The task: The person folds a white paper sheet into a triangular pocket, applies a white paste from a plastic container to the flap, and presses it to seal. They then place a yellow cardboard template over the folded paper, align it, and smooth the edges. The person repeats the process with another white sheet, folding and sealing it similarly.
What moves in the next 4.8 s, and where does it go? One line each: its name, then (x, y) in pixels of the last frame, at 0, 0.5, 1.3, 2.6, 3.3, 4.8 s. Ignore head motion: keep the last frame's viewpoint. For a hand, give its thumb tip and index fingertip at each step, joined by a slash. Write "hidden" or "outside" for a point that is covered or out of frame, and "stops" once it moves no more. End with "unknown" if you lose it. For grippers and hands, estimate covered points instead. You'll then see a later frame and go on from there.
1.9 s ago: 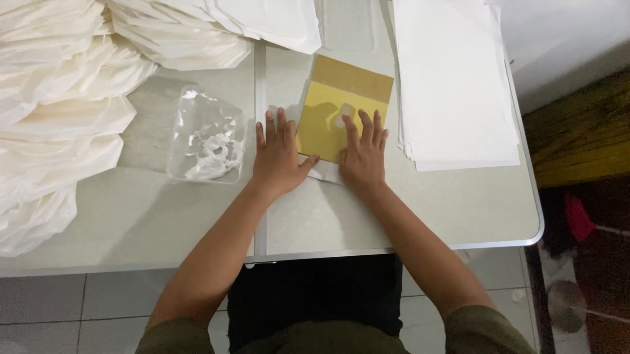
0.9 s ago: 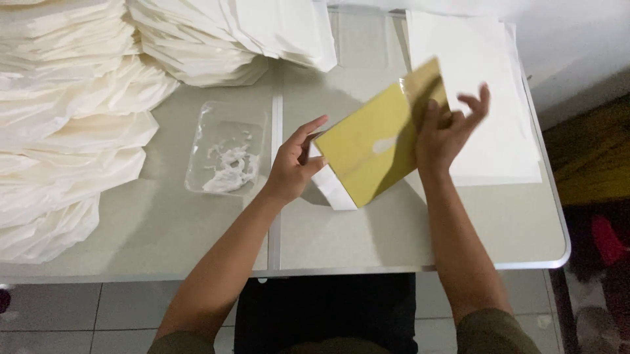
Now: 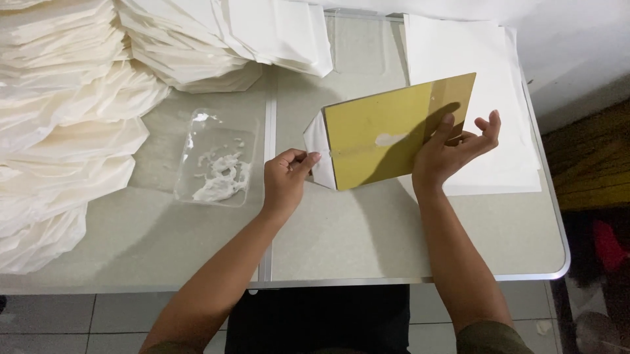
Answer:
yellow cardboard template: (394, 133) (387, 136) (421, 137) (430, 128) (356, 184) (328, 180)
folded white paper pocket: (320, 152) (317, 150) (331, 145) (306, 113) (347, 170) (380, 170)
left hand: (316, 155)/(314, 162) (313, 154)/(313, 164) (309, 156)/(306, 161) (267, 132)/(261, 141) (316, 171)/(293, 125) (359, 257)/(371, 211)
right hand: (456, 117)/(498, 116) (459, 109)/(495, 101) (507, 103)/(551, 110) (512, 110)/(530, 110) (402, 143)/(415, 102) (306, 147)/(290, 147)

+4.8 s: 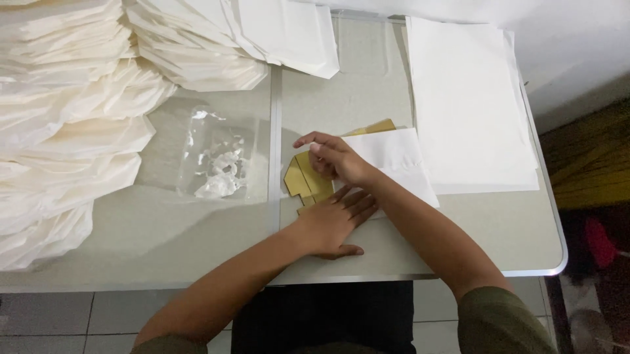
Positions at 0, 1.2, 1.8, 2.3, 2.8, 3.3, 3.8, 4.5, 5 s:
folded white paper pocket: (388, 167) (382, 166) (379, 175) (383, 174) (383, 173) (383, 173) (381, 172) (378, 172) (367, 170)
left hand: (366, 253)/(377, 207) (363, 254)/(376, 205) (341, 195)/(340, 157) (346, 203)/(339, 152) (350, 217)/(339, 153) (349, 197)/(339, 153) (347, 197)/(326, 142) (345, 195)/(325, 143) (332, 162)/(332, 151)
right hand: (314, 144)/(298, 144) (314, 150)/(299, 156) (345, 144)/(354, 105) (328, 184)/(341, 127) (337, 212)/(348, 149) (347, 194)/(363, 137) (326, 157)/(350, 107) (357, 142)/(345, 114) (362, 132)/(357, 113)

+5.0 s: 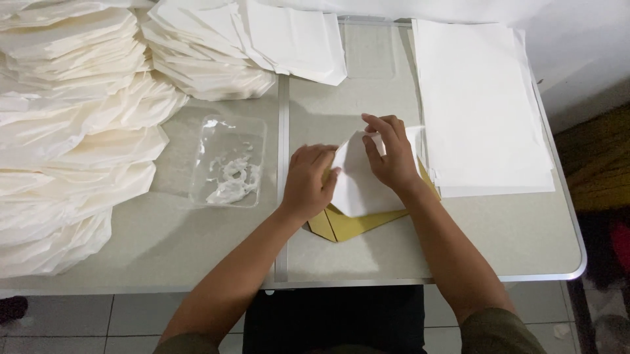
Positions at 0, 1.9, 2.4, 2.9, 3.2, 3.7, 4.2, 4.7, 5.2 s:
folded white paper pocket: (372, 175) hidden (75, 10) (83, 7) (85, 5) stops
right hand: (368, 137)/(362, 118) (381, 136)/(399, 117) (373, 135)/(383, 114) (359, 145)/(352, 141) (358, 148)/(351, 144) (360, 145)/(357, 132) (342, 172)/(335, 140) (345, 167)/(333, 140) (352, 159)/(342, 144)

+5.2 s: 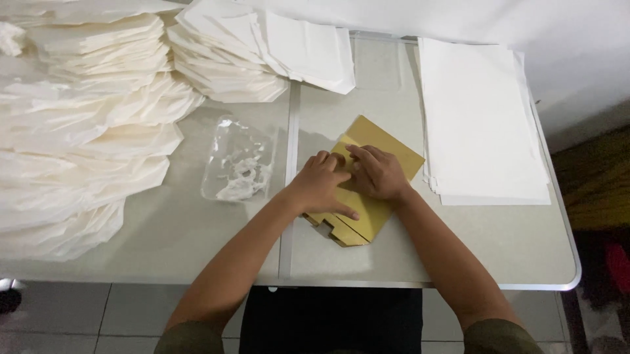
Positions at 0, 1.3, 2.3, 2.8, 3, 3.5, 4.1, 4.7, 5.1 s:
yellow cardboard template: (360, 182) (344, 171) (345, 170) (341, 170) (341, 170) (341, 170) (341, 170) (341, 175) (350, 192)
white paper sheet: (479, 118) (479, 118) (479, 118) (477, 114) (474, 113) (472, 114) (478, 114) (456, 120) (410, 119)
clear plastic paste container: (239, 159) (239, 159) (239, 159) (239, 159) (235, 161) (228, 158) (212, 150) stops
left hand: (360, 222)/(348, 185) (344, 171)/(337, 134) (343, 167)/(337, 130) (343, 171)/(332, 128) (339, 171)/(321, 123) (332, 179)/(318, 130) (328, 173)/(306, 130) (341, 172)/(316, 119) (353, 191)/(339, 131)
right hand: (357, 163)/(347, 148) (357, 162)/(364, 127) (424, 143)/(455, 118) (435, 143)/(453, 120) (433, 149)/(443, 120) (441, 144)/(439, 121) (444, 146)/(447, 115) (430, 169)/(424, 141) (460, 181)/(454, 163)

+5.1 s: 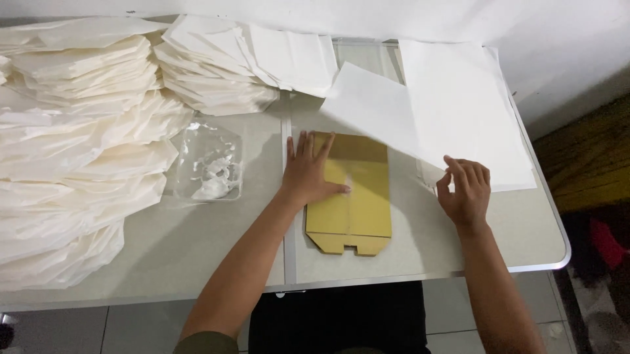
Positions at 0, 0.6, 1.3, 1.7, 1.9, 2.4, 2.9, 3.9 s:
yellow cardboard template: (348, 193) (349, 199) (362, 203) (356, 187) (336, 163) (329, 160) (335, 160) (396, 134)
white paper sheet: (399, 118) (397, 121) (388, 114) (385, 112) (387, 123) (385, 140) (386, 184) (357, 184)
left hand: (351, 191)/(332, 134) (347, 192)/(330, 129) (353, 191)/(340, 131) (327, 160)/(309, 122) (300, 146)/(272, 115) (285, 139)/(262, 123) (296, 143)/(289, 135) (345, 184)/(333, 149)
right hand: (451, 173)/(443, 156) (452, 172)/(452, 154) (444, 171)/(447, 153) (434, 176)/(433, 160) (432, 180)/(429, 164) (437, 195)/(428, 176) (433, 232)/(417, 211) (442, 134)/(471, 104)

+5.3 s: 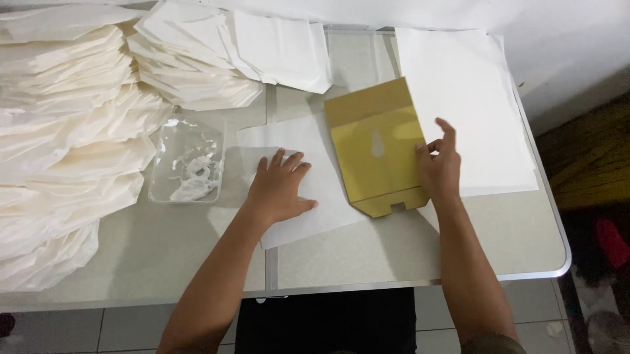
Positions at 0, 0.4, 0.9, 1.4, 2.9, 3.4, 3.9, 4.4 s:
yellow cardboard template: (379, 148) (365, 161) (358, 152) (339, 159) (334, 162) (336, 165) stops
white paper sheet: (330, 179) (327, 184) (332, 189) (324, 193) stops
left hand: (314, 204)/(307, 167) (310, 210)/(309, 175) (313, 219)/(311, 184) (314, 223)/(304, 167) (324, 223)/(305, 152) (315, 219)/(292, 141) (316, 218)/(303, 166) (316, 213)/(301, 164)
right hand: (423, 146)/(439, 122) (414, 158)/(417, 134) (405, 158)/(411, 134) (381, 166)/(380, 133) (395, 174)/(381, 134) (397, 174)/(395, 123) (386, 165)/(391, 112) (379, 172)/(373, 136)

